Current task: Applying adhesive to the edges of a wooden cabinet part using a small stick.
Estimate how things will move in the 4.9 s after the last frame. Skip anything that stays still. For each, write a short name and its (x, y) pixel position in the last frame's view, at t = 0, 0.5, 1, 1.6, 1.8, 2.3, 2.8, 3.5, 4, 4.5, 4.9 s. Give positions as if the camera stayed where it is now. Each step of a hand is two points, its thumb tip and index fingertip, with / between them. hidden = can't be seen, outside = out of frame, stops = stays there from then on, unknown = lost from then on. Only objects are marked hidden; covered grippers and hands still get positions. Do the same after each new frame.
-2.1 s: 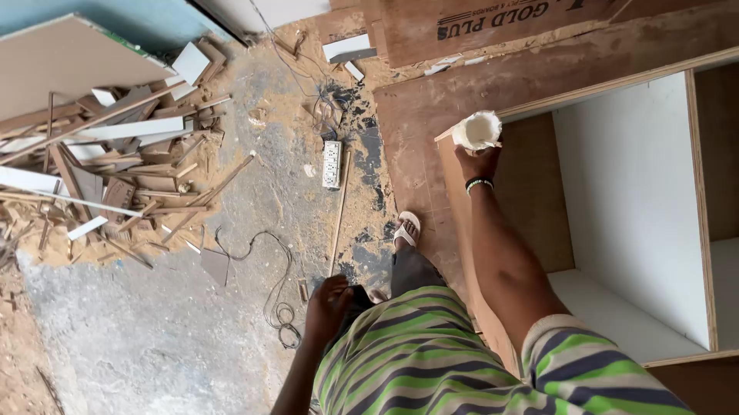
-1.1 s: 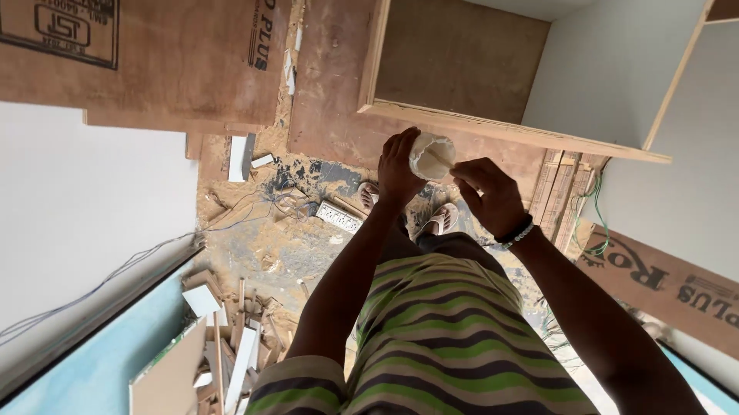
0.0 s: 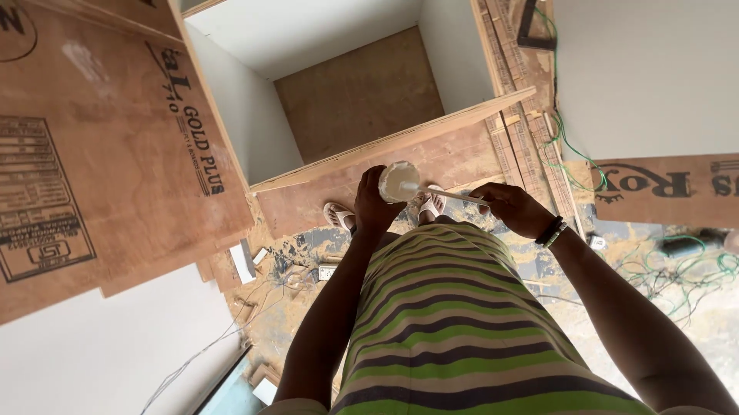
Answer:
small white cup of adhesive: (400, 182) (424, 172) (368, 213) (357, 236) (356, 237) (349, 239) (313, 239) (286, 223) (239, 224) (212, 229) (203, 261)
thin wooden glue stick: (448, 194) (518, 150) (528, 119) (513, 119) (504, 124) (475, 131) (440, 139) (295, 228) (282, 225) (289, 201) (276, 201)
left hand: (407, 200)/(387, 170) (433, 191)/(419, 156) (393, 223)/(363, 202) (381, 245)/(353, 229) (380, 245)/(352, 227) (373, 248)/(342, 230) (335, 246)/(306, 228) (286, 238)/(272, 204) (248, 239)/(226, 212) (226, 241)/(200, 220) (218, 270)/(192, 249)
right hand: (488, 206)/(474, 199) (524, 183)/(505, 180) (532, 138)/(519, 140) (511, 143)/(507, 142) (503, 148)/(497, 146) (480, 153)/(478, 151) (452, 160)/(448, 156) (303, 230)/(306, 229) (301, 235)/(302, 229) (307, 212)/(309, 215) (294, 208)/(294, 213)

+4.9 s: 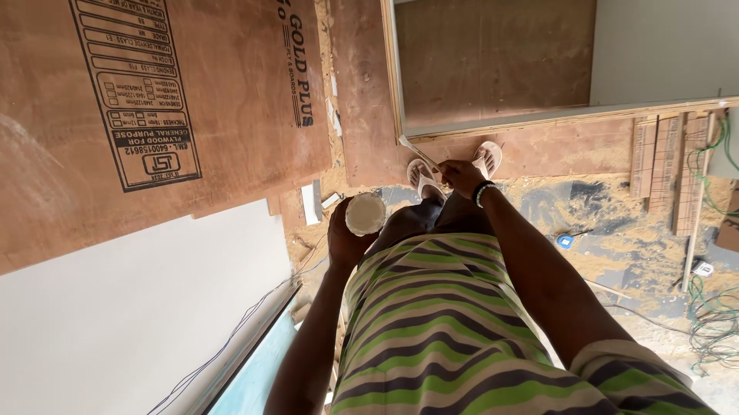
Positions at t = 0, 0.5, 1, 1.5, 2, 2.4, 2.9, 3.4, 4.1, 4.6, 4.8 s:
small white cup of adhesive: (365, 214) (373, 212) (382, 202) (392, 198) (432, 198) (502, 201) (525, 210) (530, 207) (528, 207) (545, 206) (546, 202)
thin wooden glue stick: (420, 154) (456, 156) (497, 148) (550, 143) (614, 136) (674, 132) (737, 126) outside outside outside outside
left hand: (379, 228)/(356, 198) (385, 228)/(364, 197) (392, 219)/(376, 186) (405, 217)/(388, 182) (448, 218)/(430, 181) (526, 219)/(501, 180) (546, 231)/(526, 192) (549, 227)/(531, 188) (547, 227)/(525, 189) (564, 226)/(547, 189) (563, 224)/(549, 187)
right hand: (442, 168)/(436, 173) (475, 172)/(470, 175) (508, 170)/(505, 168) (547, 170)/(549, 168) (591, 162)/(592, 164) (662, 161)/(667, 160) (718, 158)/(725, 149) outside outside outside outside

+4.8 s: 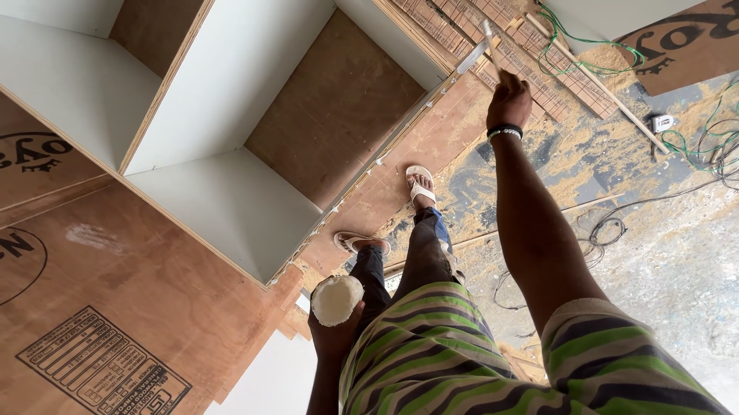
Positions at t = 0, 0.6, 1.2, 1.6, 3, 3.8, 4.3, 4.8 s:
small white cup of adhesive: (336, 300) (339, 302) (338, 303) (340, 304) (338, 315) (342, 309) (363, 251) (347, 251)
thin wooden glue stick: (493, 51) (461, 97) (464, 91) (471, 103) (446, 121) (411, 171) (376, 242) (375, 248)
left hand: (363, 303)/(334, 284) (365, 306)/(335, 286) (366, 305)/(336, 287) (368, 306)/(337, 288) (366, 316)/(336, 300) (368, 311)/(337, 292) (366, 263)/(341, 234) (362, 260)/(331, 238)
right hand: (502, 85)/(502, 74) (472, 124)/(471, 114) (470, 121)/(461, 117) (482, 133)/(479, 122) (460, 149)/(460, 140) (431, 187)/(426, 177) (399, 239)/(399, 233) (408, 252)/(401, 242)

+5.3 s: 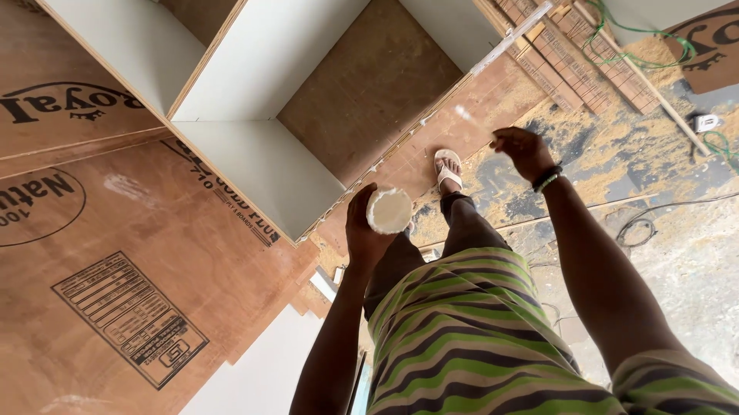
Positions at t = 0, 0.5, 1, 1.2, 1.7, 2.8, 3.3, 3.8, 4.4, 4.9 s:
small white cup of adhesive: (389, 211) (357, 266) (358, 268) (361, 271) (361, 270) (341, 280) (320, 289) (325, 294) (320, 293) (308, 295)
thin wooden glue stick: (477, 124) (464, 116) (488, 88) (478, 94) (451, 139) (455, 132) (428, 134) (446, 140) (420, 147) (438, 133)
left hand: (406, 221)/(377, 188) (380, 270)/(348, 246) (380, 271)/(348, 250) (382, 275)/(353, 253) (383, 274)/(352, 252) (364, 285)/(335, 263) (342, 294)/(314, 276) (345, 300)/(318, 280) (341, 298)/(315, 278) (327, 301)/(305, 281)
right hand: (499, 142)/(493, 136) (483, 132)/(476, 135) (501, 117)/(497, 105) (491, 127)/(488, 113) (476, 160)/(472, 147) (465, 160)/(463, 147) (435, 167)/(436, 154) (456, 171)/(455, 158) (426, 176)/(427, 162) (443, 163)/(445, 149)

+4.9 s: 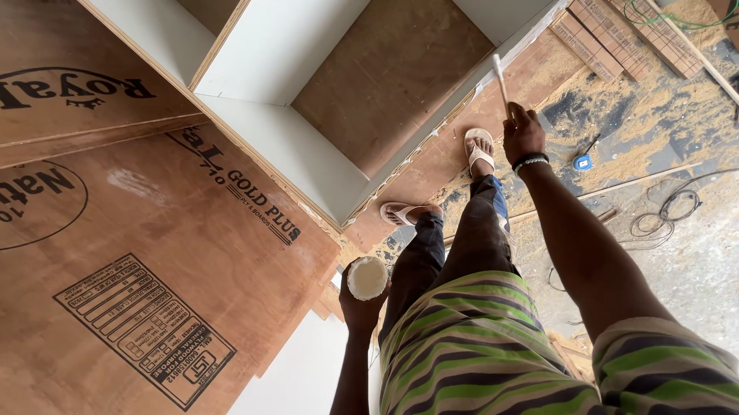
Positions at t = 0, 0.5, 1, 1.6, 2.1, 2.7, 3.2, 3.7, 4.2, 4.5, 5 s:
small white cup of adhesive: (367, 278) (346, 284) (360, 291) (365, 306) (357, 294) (352, 294) (284, 270) (267, 289) (289, 331) (298, 348) (283, 346)
thin wooden glue stick: (502, 85) (463, 128) (468, 118) (450, 149) (441, 147) (452, 133) (418, 163) (420, 168) (396, 201) (397, 182) (404, 193)
left hand: (390, 283)/(362, 262) (370, 290)/(342, 270) (387, 293)/(353, 275) (390, 307)/(358, 286) (385, 297)/(353, 275) (376, 295)/(346, 275) (302, 282)/(281, 255) (286, 299)/(264, 270) (309, 339)/(287, 315) (317, 352)/(295, 326) (303, 353)/(279, 329)
right hand: (508, 119)/(510, 103) (470, 160)/(471, 146) (477, 152)/(477, 133) (464, 181)/(463, 166) (456, 176)/(453, 161) (461, 168)/(460, 153) (425, 201)/(427, 183) (429, 196)/(432, 181) (413, 229)/(411, 213) (407, 207)/(401, 201) (409, 224)/(410, 210)

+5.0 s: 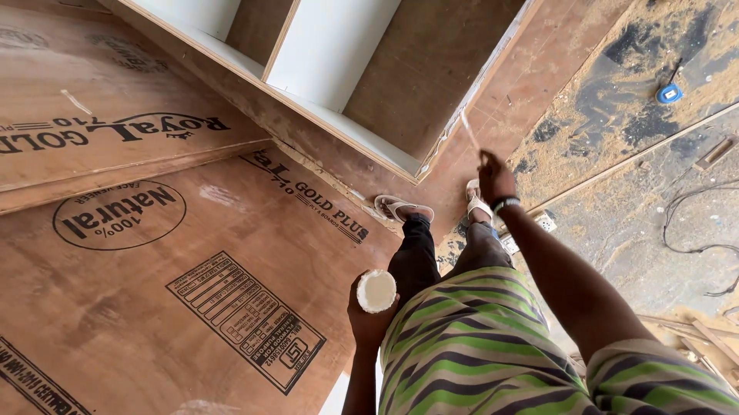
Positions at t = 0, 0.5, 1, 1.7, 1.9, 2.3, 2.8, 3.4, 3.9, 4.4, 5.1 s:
small white cup of adhesive: (376, 290) (377, 287) (383, 280) (392, 276) (392, 274) (390, 275) (389, 275) (382, 266) (340, 221) (271, 179) (317, 201)
thin wooden glue stick: (471, 134) (448, 163) (455, 171) (439, 180) (435, 197) (428, 196) (432, 188) (430, 193) (459, 184) (468, 130) (490, 98)
left hand: (398, 296)/(370, 273) (400, 292)/(374, 270) (405, 284)/(378, 260) (414, 285)/(387, 260) (414, 281)/(386, 256) (413, 281)/(384, 259) (411, 281)/(382, 260) (404, 272)/(375, 250) (359, 233)/(338, 207) (291, 192)/(275, 169) (339, 211)/(317, 187)
right hand: (483, 165)/(481, 152) (469, 185)/(462, 170) (473, 189)/(467, 179) (459, 203)/(452, 185) (462, 218)/(451, 201) (454, 217)/(442, 202) (457, 209)/(447, 193) (460, 212)/(447, 196) (472, 203)/(474, 192) (472, 160)/(474, 150) (511, 118)/(506, 111)

